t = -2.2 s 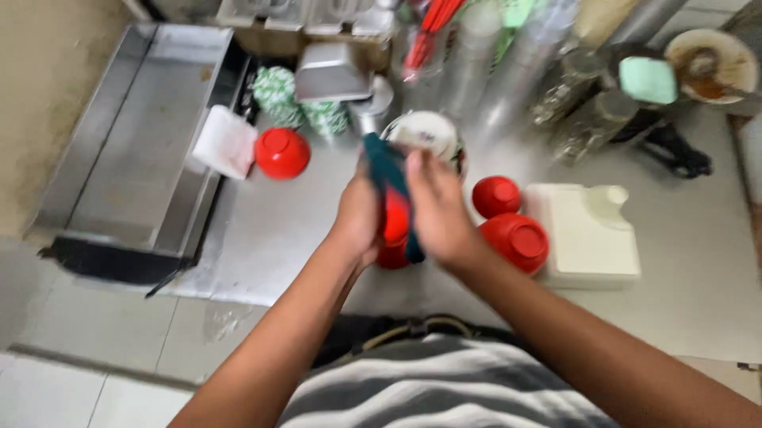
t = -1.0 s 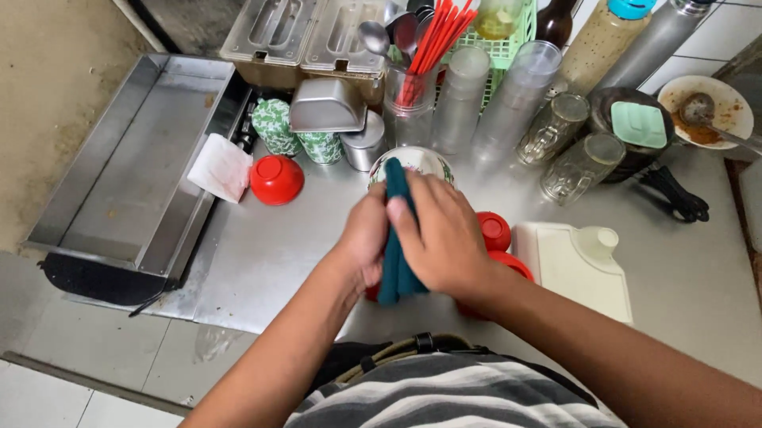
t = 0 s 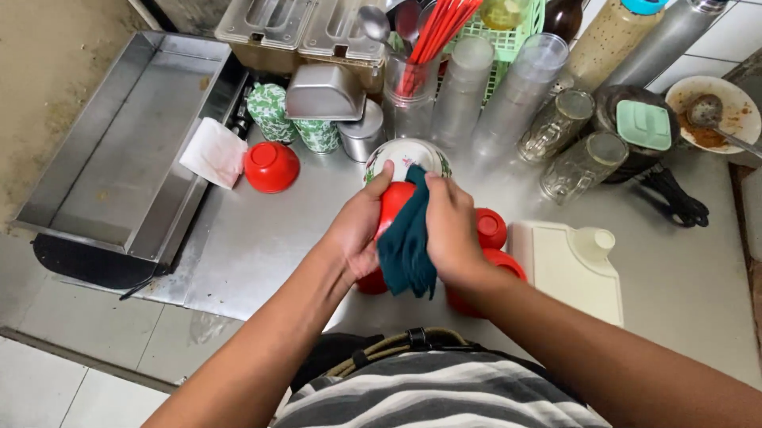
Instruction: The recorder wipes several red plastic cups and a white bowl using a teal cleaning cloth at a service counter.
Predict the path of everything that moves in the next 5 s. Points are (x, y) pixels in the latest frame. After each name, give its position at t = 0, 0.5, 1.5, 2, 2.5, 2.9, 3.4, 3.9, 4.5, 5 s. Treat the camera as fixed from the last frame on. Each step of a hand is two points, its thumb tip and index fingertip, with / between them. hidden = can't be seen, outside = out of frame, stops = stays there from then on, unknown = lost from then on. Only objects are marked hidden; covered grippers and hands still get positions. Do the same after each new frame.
teal cleaning cloth: (408, 238) (438, 209) (395, 193) (406, 207) (390, 232) (359, 266) (303, 290) (282, 297) (276, 267) (271, 240)
red plastic bowl: (395, 208) (402, 186) (385, 230) (377, 252) (352, 245) (333, 239) (309, 231) (288, 243) (319, 302) (331, 272)
left hand: (387, 163)/(426, 187) (414, 173)/(407, 158) (393, 195)/(399, 205) (398, 221)/(384, 184) (389, 243)/(399, 241) (329, 202)/(371, 208) (294, 215)/(348, 237) (281, 224)/(329, 243) (300, 244)/(312, 225) (290, 218)/(319, 225)
right hand: (430, 181)/(420, 189) (447, 157)/(416, 170) (422, 183)/(399, 177) (427, 193)/(412, 194) (409, 220)/(399, 224) (365, 270)/(348, 253) (307, 305)/(303, 266) (280, 309)/(284, 270) (278, 266)/(286, 258) (286, 270)/(297, 229)

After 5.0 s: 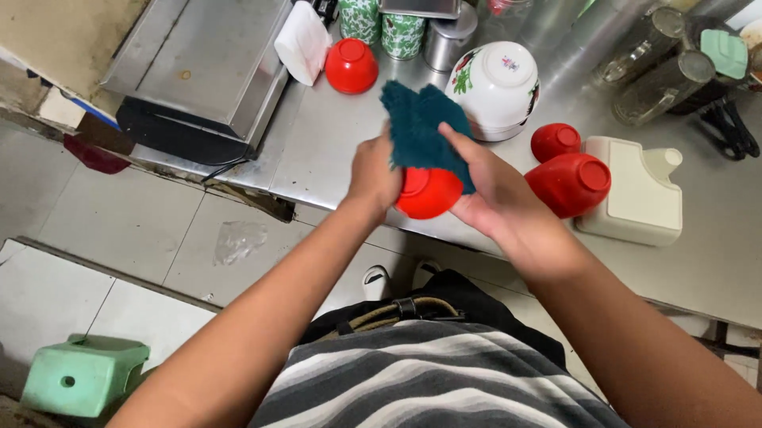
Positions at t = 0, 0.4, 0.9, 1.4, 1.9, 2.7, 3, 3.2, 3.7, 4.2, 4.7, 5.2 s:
teal cleaning cloth: (425, 131) (409, 162) (409, 98) (470, 120) (507, 82) (444, 122) (470, 154) (468, 164) (467, 156) (478, 147) (482, 122) (465, 112)
red plastic bowl: (426, 190) (410, 204) (432, 170) (422, 167) (400, 144) (432, 165) (434, 163) (430, 156) (426, 169) (421, 153) (435, 136) (432, 139)
left hand: (399, 129)/(409, 146) (396, 135)/(417, 136) (423, 135)/(406, 109) (435, 131)/(422, 115) (363, 108)/(409, 120) (413, 94)/(438, 105) (447, 121)/(447, 123) (452, 125)/(443, 127) (430, 114)/(433, 126) (417, 109)/(447, 122) (441, 87)/(469, 100) (428, 83)/(456, 91)
right hand: (452, 157)/(445, 125) (432, 146)/(411, 143) (448, 89)/(432, 95) (507, 108)/(446, 110) (477, 112)/(486, 102) (447, 157)/(457, 124) (454, 157)/(438, 145) (455, 153)/(434, 153) (464, 162)/(444, 159) (481, 145)/(444, 140) (472, 127)/(458, 123) (461, 133)/(448, 119)

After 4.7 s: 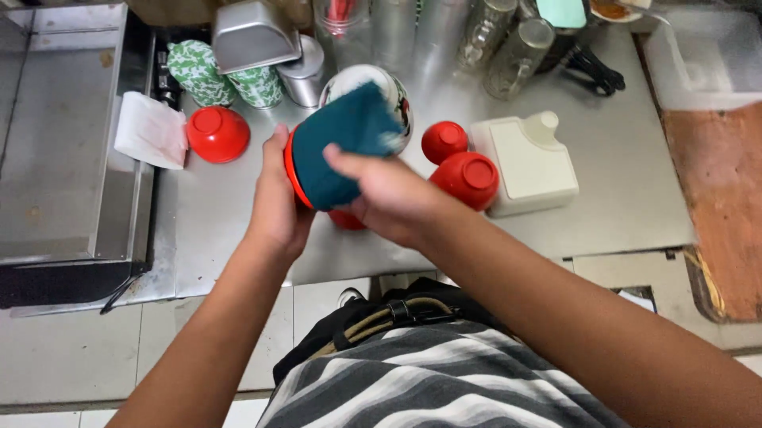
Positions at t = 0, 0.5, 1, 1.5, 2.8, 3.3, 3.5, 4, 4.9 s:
teal cleaning cloth: (342, 143) (316, 141) (322, 194) (335, 177) (359, 185) (362, 99) (355, 125) (317, 163) (329, 117)
red plastic bowl: (299, 172) (296, 177) (304, 135) (297, 139) (318, 153) (330, 155) (309, 151) (302, 103) (338, 170)
left hand: (279, 125)/(323, 122) (265, 124)/(303, 119) (266, 112)/(311, 114) (265, 116)/(308, 119) (296, 109)/(336, 122) (300, 103)/(347, 99) (282, 114)/(330, 111) (275, 79)/(328, 98) (273, 111)/(330, 117)
right hand: (330, 153)/(322, 148) (317, 166)/(305, 152) (331, 187)/(312, 156) (357, 188)/(316, 173) (377, 183)/(347, 175) (335, 125)/(323, 116) (351, 144)/(329, 125) (340, 167)/(318, 146) (345, 133)/(330, 107)

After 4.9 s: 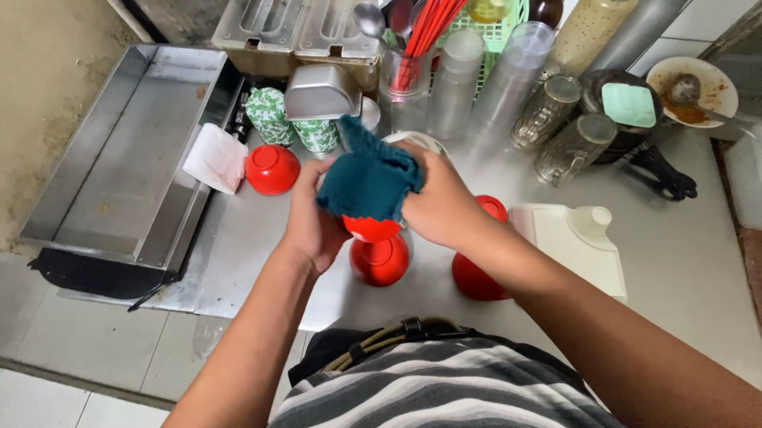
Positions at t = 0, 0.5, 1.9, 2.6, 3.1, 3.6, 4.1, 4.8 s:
teal cleaning cloth: (370, 176) (432, 154) (405, 127) (337, 174) (316, 215) (313, 124) (351, 144) (316, 157)
red plastic bowl: (371, 221) (374, 197) (364, 192) (354, 211) (322, 168) (325, 202) (309, 182) (302, 202)
left hand: (326, 161)/(375, 173) (357, 160)/(361, 195) (336, 149)/(361, 155) (331, 151)/(360, 141) (289, 156)/(323, 174) (303, 160)/(329, 156) (284, 142)/(302, 149) (273, 170)/(288, 171)
right hand: (381, 192)/(373, 168) (423, 140)/(413, 142) (394, 156)/(381, 141) (360, 203)/(354, 152) (336, 236)/(301, 183) (300, 138)/(311, 134) (337, 135)/(329, 136) (301, 165)/(311, 156)

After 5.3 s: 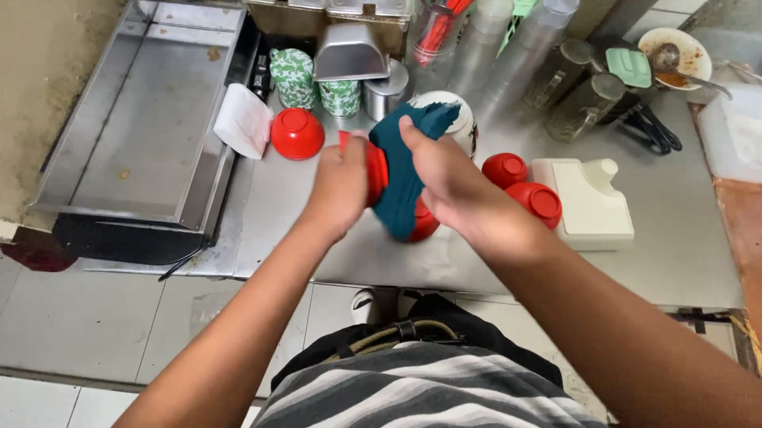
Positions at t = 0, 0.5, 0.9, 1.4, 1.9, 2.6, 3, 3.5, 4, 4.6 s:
teal cleaning cloth: (405, 160) (406, 142) (409, 158) (403, 132) (379, 119) (344, 161) (366, 171) (382, 142) (419, 205) (452, 134)
red plastic bowl: (368, 170) (358, 163) (361, 159) (367, 171) (360, 190) (351, 199) (358, 212) (371, 207) (379, 187) (396, 177)
left hand: (349, 132)/(369, 164) (352, 132)/(359, 164) (357, 133)/(360, 173) (344, 129)/(364, 144) (343, 140)/(369, 147) (330, 153)/(353, 149) (342, 161)/(361, 170) (359, 159)/(379, 171) (355, 140)/(379, 157) (358, 155)/(376, 159)
right hand: (403, 122)/(384, 142) (403, 143)/(391, 139) (435, 124)/(407, 127) (397, 151)/(393, 143) (379, 134)/(368, 139) (357, 179)/(361, 144) (363, 176)/(368, 167) (383, 143)/(378, 159) (416, 150)/(390, 157) (445, 144)/(430, 137)

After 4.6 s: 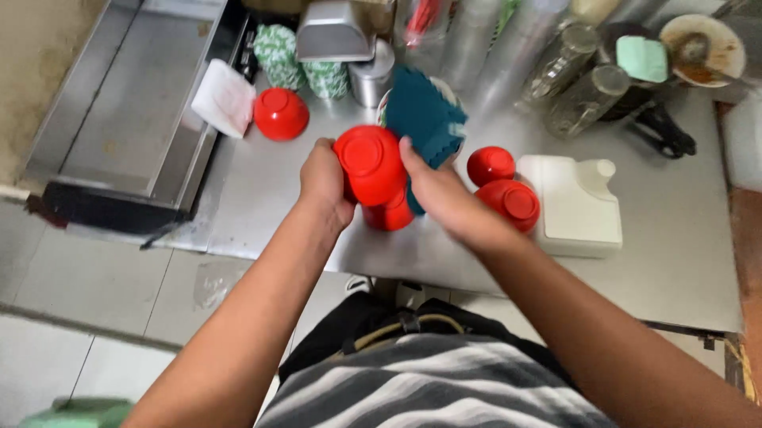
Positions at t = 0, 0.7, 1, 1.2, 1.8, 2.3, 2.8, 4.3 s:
teal cleaning cloth: (424, 121) (399, 147) (400, 133) (392, 144) (390, 139) (401, 152) (418, 135) (420, 139)
red plastic bowl: (370, 164) (393, 195) (405, 181) (373, 181) (383, 176) (393, 191) (414, 181) (404, 177)
left hand: (329, 138)/(350, 143) (338, 120)/(375, 120) (361, 115)/(388, 126) (339, 141)/(362, 135) (337, 149)/(352, 143) (351, 148)/(382, 144) (380, 139)/(412, 151) (377, 120)/(400, 121)
right hand: (411, 132)/(404, 123) (426, 120)/(399, 128) (423, 106)/(396, 112) (417, 127)/(392, 128) (412, 128)/(387, 118) (419, 135)/(395, 133) (441, 121)/(409, 125) (444, 129)/(412, 130)

